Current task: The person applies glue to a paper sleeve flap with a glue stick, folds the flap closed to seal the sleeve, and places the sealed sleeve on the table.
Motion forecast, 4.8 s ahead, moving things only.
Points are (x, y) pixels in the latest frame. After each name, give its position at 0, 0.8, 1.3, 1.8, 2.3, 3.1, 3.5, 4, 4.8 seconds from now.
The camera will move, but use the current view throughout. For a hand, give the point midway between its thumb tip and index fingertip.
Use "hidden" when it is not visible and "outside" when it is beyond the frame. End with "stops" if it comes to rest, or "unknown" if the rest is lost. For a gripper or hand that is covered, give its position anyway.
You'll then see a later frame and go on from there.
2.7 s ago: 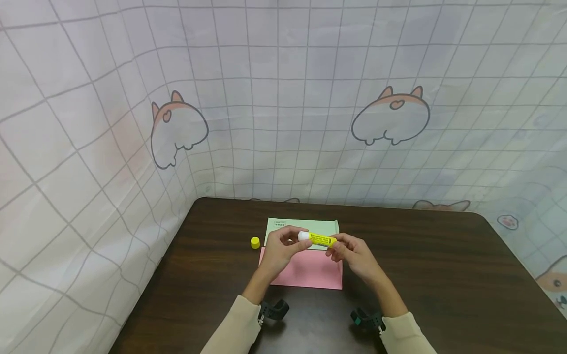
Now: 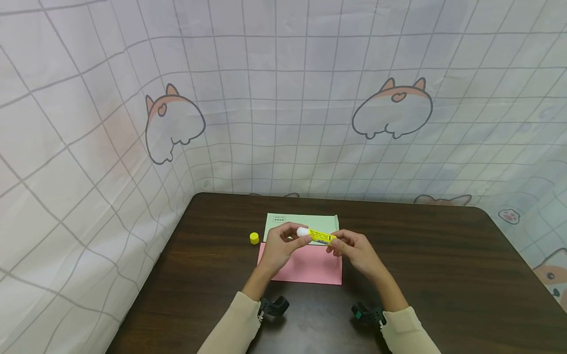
left hand: (308, 231) (309, 233) (309, 232) (309, 232) (308, 232) (309, 233) (310, 233) (310, 234) (317, 239)

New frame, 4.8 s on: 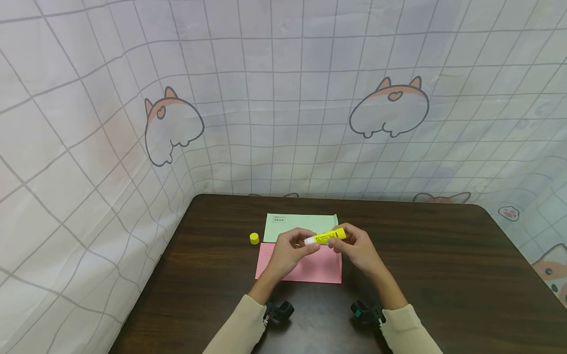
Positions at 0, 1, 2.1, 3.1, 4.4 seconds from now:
yellow glue stick: (326, 237) (334, 242) (341, 239) (345, 239) (343, 247)
left hand: (316, 238) (315, 249) (314, 264) stops
right hand: (327, 236) (330, 240) (336, 237) (340, 236) (337, 244)

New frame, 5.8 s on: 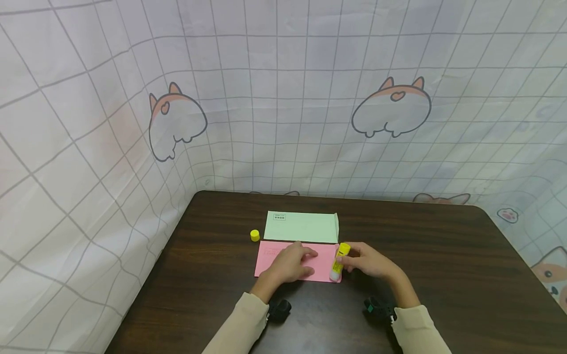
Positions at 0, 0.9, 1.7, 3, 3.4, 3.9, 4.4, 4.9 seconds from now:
yellow glue stick: (339, 262) (339, 258) (342, 247) (342, 241) (343, 241) (343, 241) (343, 243) (342, 251)
right hand: (334, 256) (335, 254) (336, 245) (336, 239) (336, 239) (336, 240) (337, 241) (337, 246)

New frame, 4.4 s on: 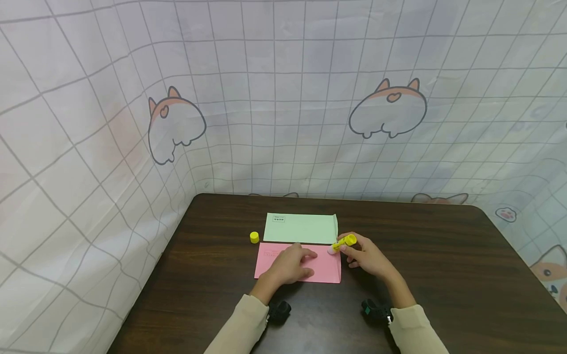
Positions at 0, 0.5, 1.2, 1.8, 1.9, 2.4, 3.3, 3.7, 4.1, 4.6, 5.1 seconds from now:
yellow glue stick: (342, 244) (341, 251) (341, 258) (340, 263) (340, 263) (340, 264) (340, 258) (340, 251) (342, 246) stops
right hand: (336, 242) (336, 246) (336, 252) (335, 257) (335, 258) (334, 259) (335, 253) (335, 248) (335, 245) stops

